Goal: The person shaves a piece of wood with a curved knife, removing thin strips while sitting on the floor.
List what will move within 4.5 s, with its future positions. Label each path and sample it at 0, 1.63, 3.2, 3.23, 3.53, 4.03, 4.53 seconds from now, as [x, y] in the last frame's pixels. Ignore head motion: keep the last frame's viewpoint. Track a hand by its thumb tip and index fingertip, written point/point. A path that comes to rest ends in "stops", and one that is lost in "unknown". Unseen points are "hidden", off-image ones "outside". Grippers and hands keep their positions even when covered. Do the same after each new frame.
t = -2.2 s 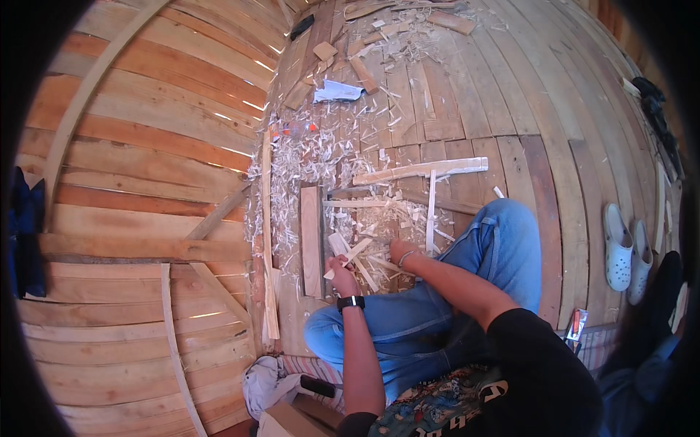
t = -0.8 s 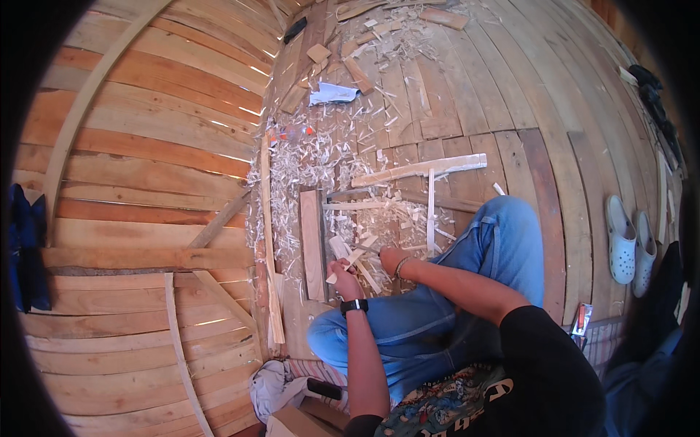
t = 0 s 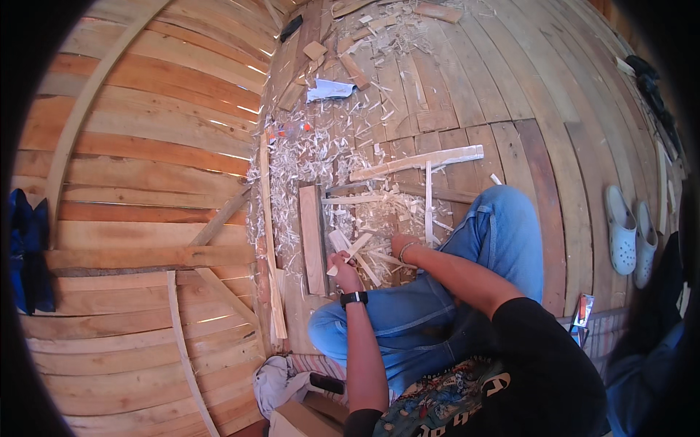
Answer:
pale flat wooden strip: [351, 252] [351, 257] [352, 298] [353, 297] [352, 296] [348, 309] [350, 307]
curved knife with wooden handle: [383, 237] [373, 248] [452, 153] [455, 154] [459, 165] [453, 183] [457, 180]
left hand: [333, 256]/[344, 257] [335, 259]/[344, 262] [327, 359]/[298, 340] [327, 357]/[297, 337] [329, 340]/[305, 327] [341, 334]/[323, 314] [322, 345]/[316, 318]
right hand: [393, 251]/[394, 246] [383, 256]/[387, 253] [400, 244]/[412, 209] [400, 246]/[414, 211] [399, 252]/[417, 217] [395, 263]/[409, 229] [411, 242]/[409, 236]

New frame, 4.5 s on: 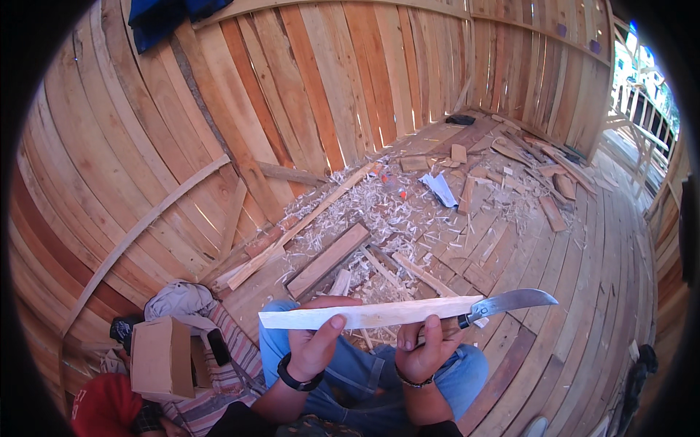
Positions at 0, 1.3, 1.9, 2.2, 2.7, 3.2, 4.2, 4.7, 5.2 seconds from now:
pale flat wooden strip: [373, 315] [370, 311] [364, 312] [366, 313] [365, 312] [364, 311] [359, 304] [360, 303] [354, 286]
curved knife with wooden handle: [486, 308] [499, 278] [503, 280] [502, 280] [501, 279] [501, 279] [486, 268] [485, 268] [444, 247]
left hand: [338, 317]/[349, 300] [338, 327]/[330, 311] [333, 324]/[315, 311] [332, 323]/[315, 312] [331, 324]/[314, 312] [331, 324]/[315, 309] [329, 320]/[316, 303] [319, 305]/[322, 293] [329, 288]/[343, 279]
right hand: [436, 315]/[436, 313] [467, 291]/[467, 281] [471, 291]/[471, 282] [473, 293]/[472, 281] [473, 295]/[471, 280] [472, 297]/[471, 280] [452, 284]/[455, 270] [448, 281]/[455, 268] [418, 266]/[421, 261]

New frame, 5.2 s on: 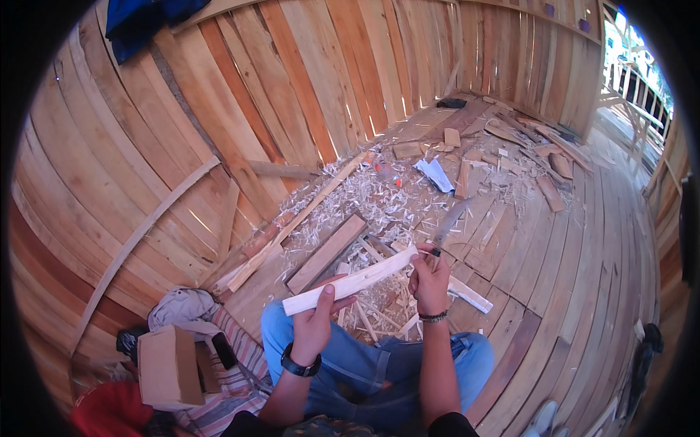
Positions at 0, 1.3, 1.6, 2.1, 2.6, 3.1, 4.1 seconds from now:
pale flat wooden strip: [352, 283] [354, 306] [353, 306] [357, 305] [369, 314] [370, 324] [372, 322]
curved knife with wooden handle: [441, 237] [373, 312] [371, 314] [374, 313] [380, 316] stops
left hand: [328, 286]/[341, 276] [348, 306]/[353, 310] [347, 306]/[351, 310] [351, 306]/[352, 305] [356, 309]/[364, 312] [374, 314]/[379, 323] [377, 313]/[378, 322]
right hand: [415, 258]/[418, 252] [372, 321]/[381, 324] [371, 321]/[380, 325] [374, 317]/[381, 324] [380, 320]/[387, 326] [383, 325]/[391, 329] [386, 322]/[397, 329]

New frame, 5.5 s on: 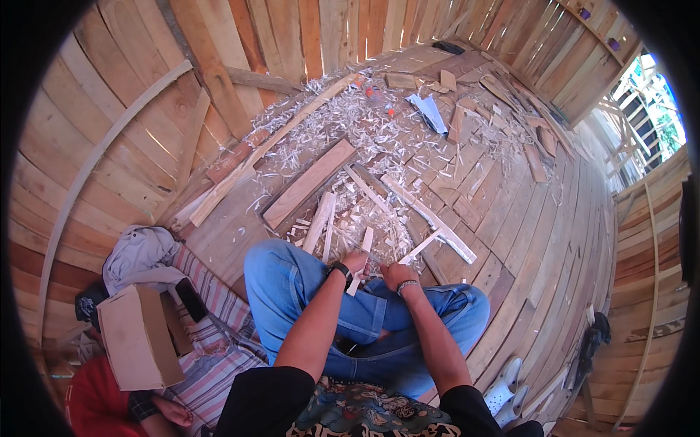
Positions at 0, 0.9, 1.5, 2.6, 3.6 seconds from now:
curved knife with wooden handle: [377, 274] [380, 259] stops

